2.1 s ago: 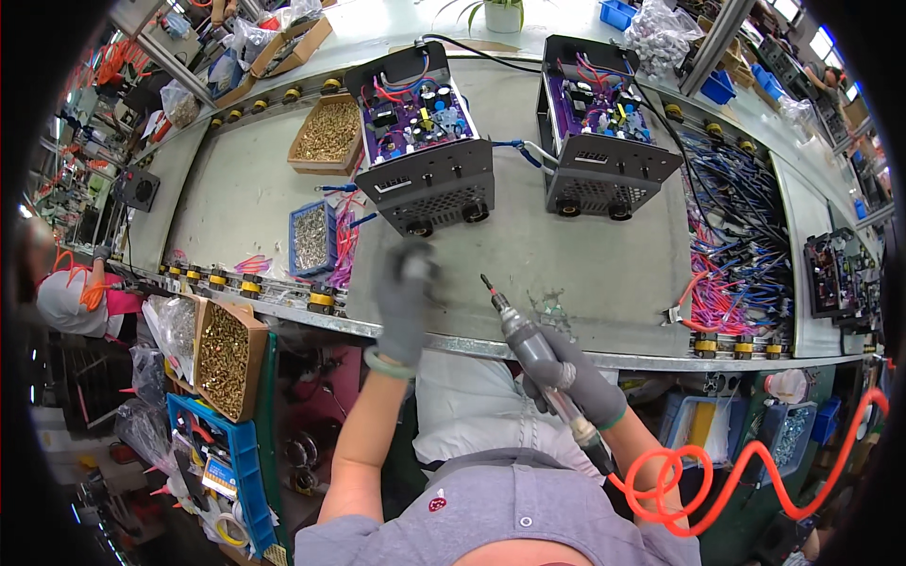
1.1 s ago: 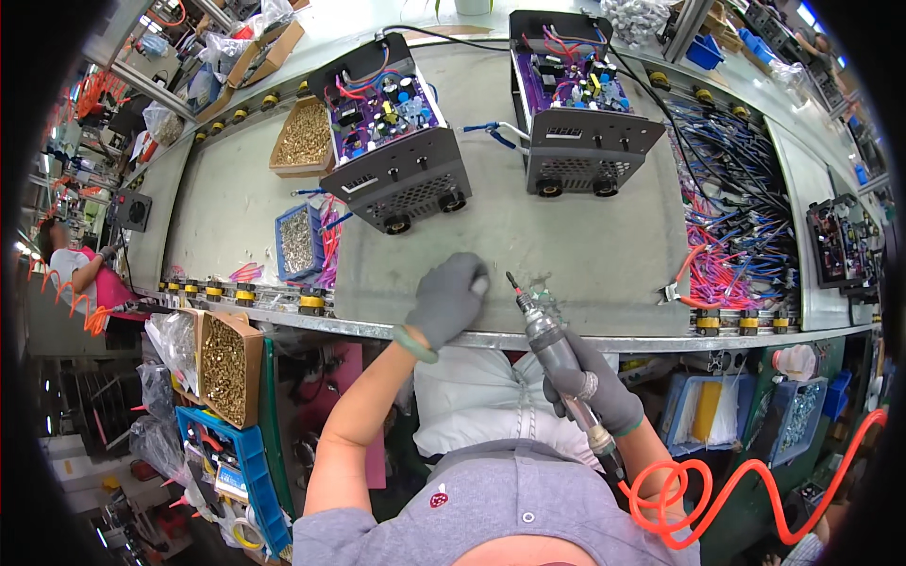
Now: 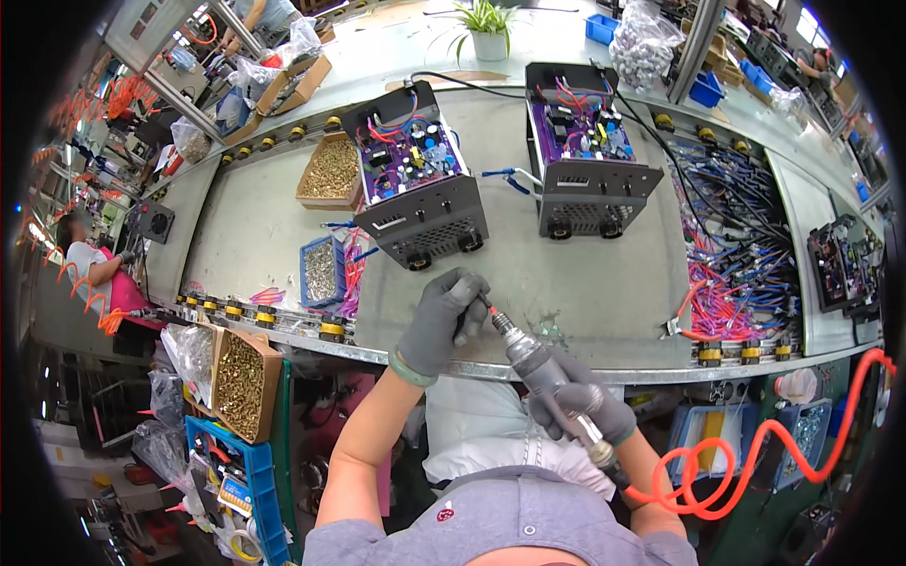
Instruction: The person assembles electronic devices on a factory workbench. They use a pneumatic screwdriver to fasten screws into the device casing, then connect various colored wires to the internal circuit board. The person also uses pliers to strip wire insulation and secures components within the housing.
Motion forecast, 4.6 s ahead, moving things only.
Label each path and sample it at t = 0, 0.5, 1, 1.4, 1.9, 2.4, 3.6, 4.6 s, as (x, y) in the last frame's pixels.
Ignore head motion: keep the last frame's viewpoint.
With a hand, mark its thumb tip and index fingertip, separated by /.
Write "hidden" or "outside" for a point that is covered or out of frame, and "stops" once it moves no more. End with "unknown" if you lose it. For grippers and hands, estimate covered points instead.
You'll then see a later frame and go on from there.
pneumatic screwdriver: (552, 385) (544, 346) (520, 318) (542, 333) (592, 405) (572, 421) (577, 416) (586, 412)
left hand: (475, 276)/(483, 296) (466, 223)/(452, 204) (474, 174)/(455, 177) (470, 163)/(458, 151) (504, 306)/(504, 294) (520, 309)/(521, 301) (553, 289)/(555, 298) (571, 280)/(566, 298)
right hand: (544, 407)/(521, 352) (525, 350)/(528, 301) (510, 291)/(499, 280) (541, 322)/(516, 291) (580, 417)/(576, 378) (559, 414)/(558, 380) (563, 423)/(556, 389) (574, 414)/(570, 376)

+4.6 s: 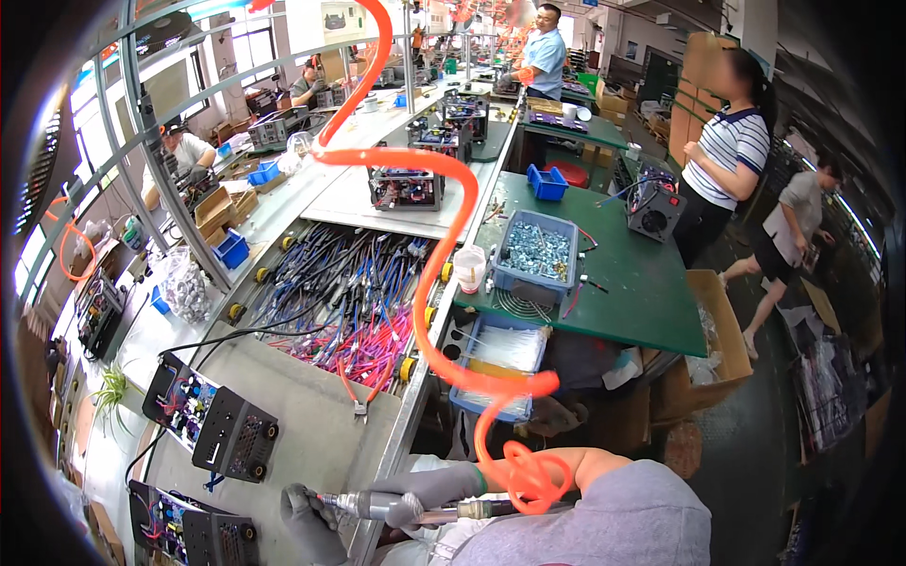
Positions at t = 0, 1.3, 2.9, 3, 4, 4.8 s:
pneumatic screwdriver: (403, 509) (336, 485) (319, 491) (322, 491) (320, 489) (344, 482)
left hand: (288, 485)/(304, 493) (219, 460)/(228, 448) (215, 456)/(226, 445) (218, 460)/(224, 449) (219, 457)/(229, 454) (217, 456)/(235, 446)
right hand: (393, 524)/(370, 512) (315, 482)/(309, 475) (295, 494)/(291, 481) (308, 506)/(292, 478) (304, 502)/(293, 478) (335, 494)/(324, 476)

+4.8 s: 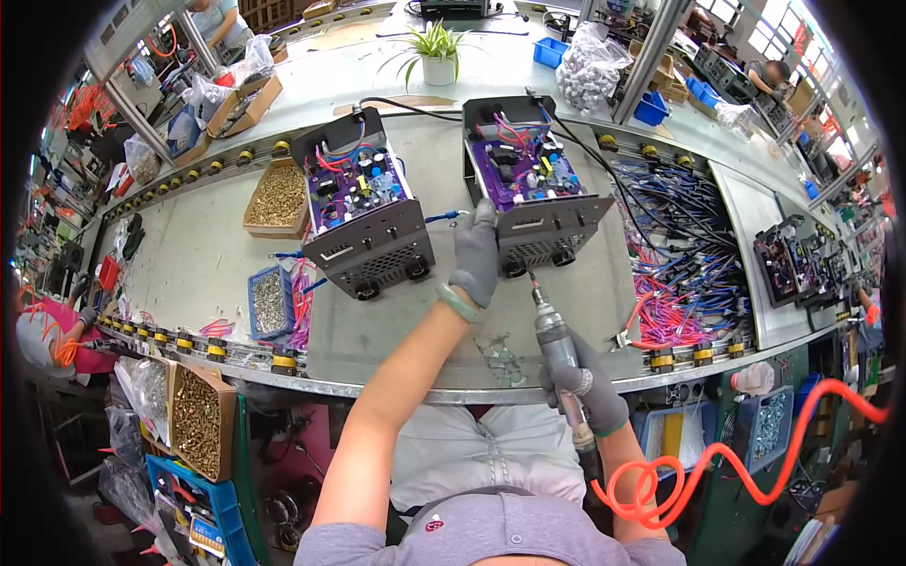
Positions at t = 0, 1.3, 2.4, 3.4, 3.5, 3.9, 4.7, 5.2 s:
pneumatic screwdriver: (562, 368) (548, 387) (571, 408) (532, 405) (528, 399) (518, 357) (505, 352) (482, 348)
left hand: (484, 198)/(503, 212) (247, 294)/(246, 294) (510, 320)/(516, 312) (472, 283)/(478, 303) (467, 264)/(477, 286) (473, 185)/(482, 191) (464, 182)/(485, 188) (465, 181)/(483, 190)
right hand: (553, 372)/(545, 335) (530, 380)/(526, 355) (565, 406)/(555, 374) (540, 399)/(505, 388) (525, 393)/(501, 366) (509, 332)/(496, 314) (499, 317)/(487, 306) (479, 316)/(472, 306)

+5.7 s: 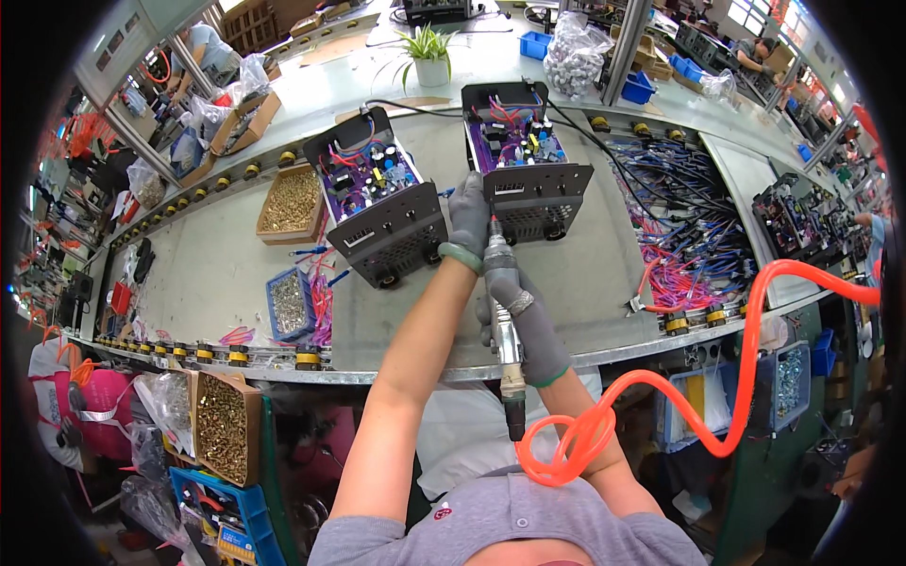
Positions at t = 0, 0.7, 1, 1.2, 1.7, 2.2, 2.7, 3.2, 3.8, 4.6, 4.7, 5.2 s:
pneumatic screwdriver: (504, 314) (616, 406) (600, 400) (611, 392) (601, 413) (570, 418) (587, 415) (584, 411) (590, 391) (595, 374) stops
left hand: (478, 171)/(491, 175) (536, 331)/(536, 317) (549, 335)/(543, 327) (538, 313)/(533, 308) (496, 310)/(501, 301) (482, 336)/(486, 332) (498, 332)/(500, 325) (513, 341)/(510, 338) (535, 286)/(540, 306) (544, 262)/(547, 279) (545, 260)/(548, 276) (535, 263)/(539, 277)
right hand: (500, 280)/(492, 279) (612, 404)/(599, 375) (595, 400)/(579, 372) (608, 394)/(586, 369) (593, 410)/(571, 386) (565, 423)/(542, 399) (580, 411)/(555, 395) (585, 409)/(557, 395) (582, 408)/(567, 365) (578, 393)/(577, 331) (582, 389)/(579, 332) (606, 377)/(566, 355)

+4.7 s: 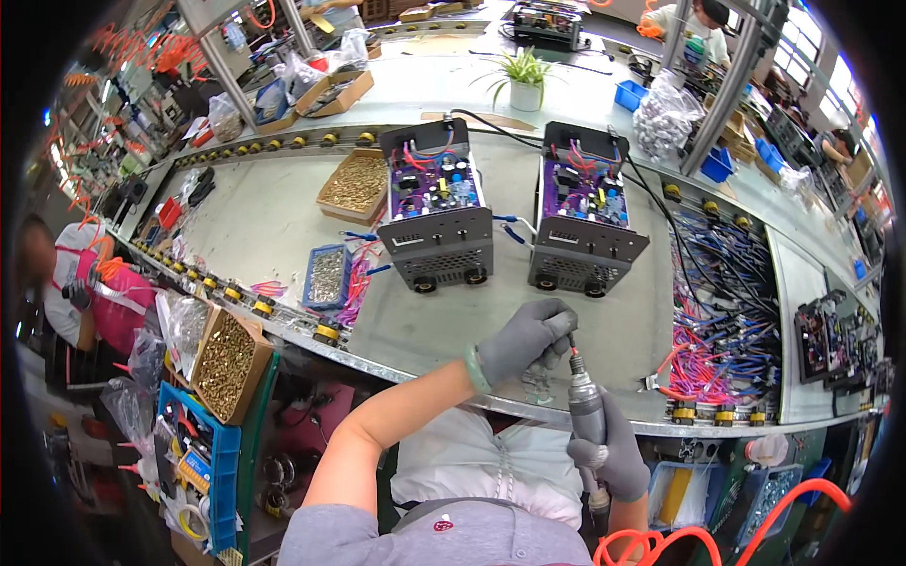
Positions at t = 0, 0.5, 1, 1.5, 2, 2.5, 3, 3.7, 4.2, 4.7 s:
pneumatic screwdriver: (589, 436) (590, 440) (634, 375) (627, 368) (630, 364) (612, 362) (704, 438) (781, 482) stops
red-handled pliers: (664, 379) (664, 379) (664, 379) (664, 379) (664, 379) (664, 379) (664, 379) (655, 376) (779, 375) (785, 394)
gray-green conveyor pallet: (510, 294) (510, 294) (510, 294) (510, 294) (510, 294) (510, 294) (510, 294) (510, 294) (546, 265) (401, 188)
left hand: (574, 313)/(573, 328) (564, 313)/(565, 327) (654, 243)/(647, 205) (639, 240)/(612, 233) (641, 244)/(609, 236) (644, 245)/(609, 236) (631, 246)/(607, 230) (686, 316)/(704, 284) (652, 335)/(640, 329) (473, 279)/(460, 283)
right hand: (568, 446)/(586, 391) (592, 443)/(566, 410) (639, 360)/(619, 340) (636, 350)/(609, 335) (636, 349)/(613, 337) (601, 344)/(602, 329) (724, 436)/(704, 409) (645, 394)/(658, 376) (773, 377)/(773, 380) (779, 386)/(780, 388)

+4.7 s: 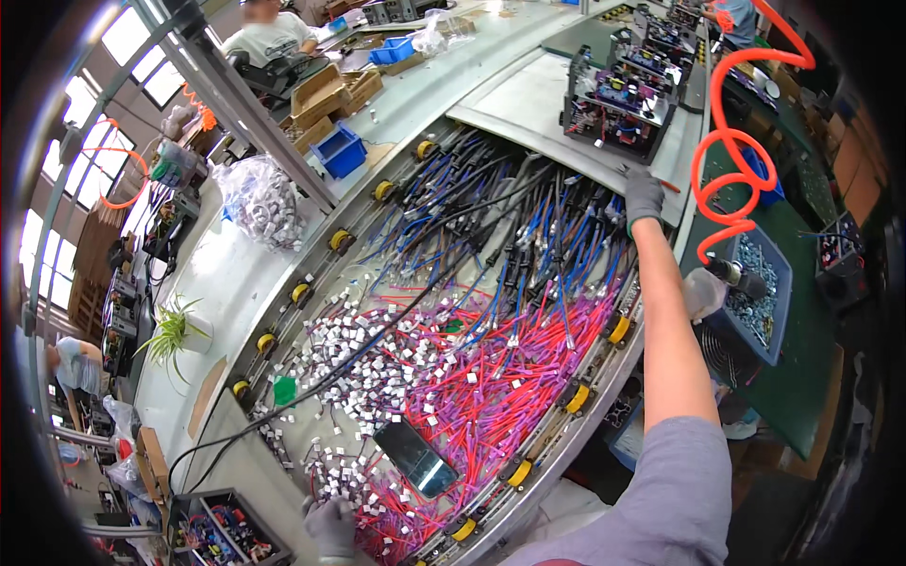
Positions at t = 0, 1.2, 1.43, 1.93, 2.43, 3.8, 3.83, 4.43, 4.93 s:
red-handled pliers: (644, 180) (546, 492) (524, 461) hidden hidden (450, 540) (451, 541) (390, 552) outside
open device chassis with purple circuit board: (616, 110) (355, 413) (314, 473) (316, 487) (326, 534) (322, 551) stops
open device chassis with purple circuit board: (647, 64) (647, 64) (647, 64) (399, 253) (459, 319) (418, 431) stops
gray-green conveyor pallet: (248, 488) outside outside stops
off-white conveyor pallet: (587, 110) (445, 362) (387, 406) stops
left hand: (340, 502)/(341, 515) (295, 437)/(285, 415) (258, 459)/(262, 446) (264, 496)/(259, 479) (363, 560)/(331, 562) (376, 549)/(372, 551) (376, 550)/(373, 552) (383, 561)/(383, 554) outside/(390, 550)
right hand: (631, 180)/(632, 178) (547, 502)/(535, 485) (496, 484)/(519, 428) (453, 292)/(460, 250) (527, 338)/(518, 313) (459, 545)/(443, 536) (457, 546)/(443, 536) (415, 558)/(394, 533) outside

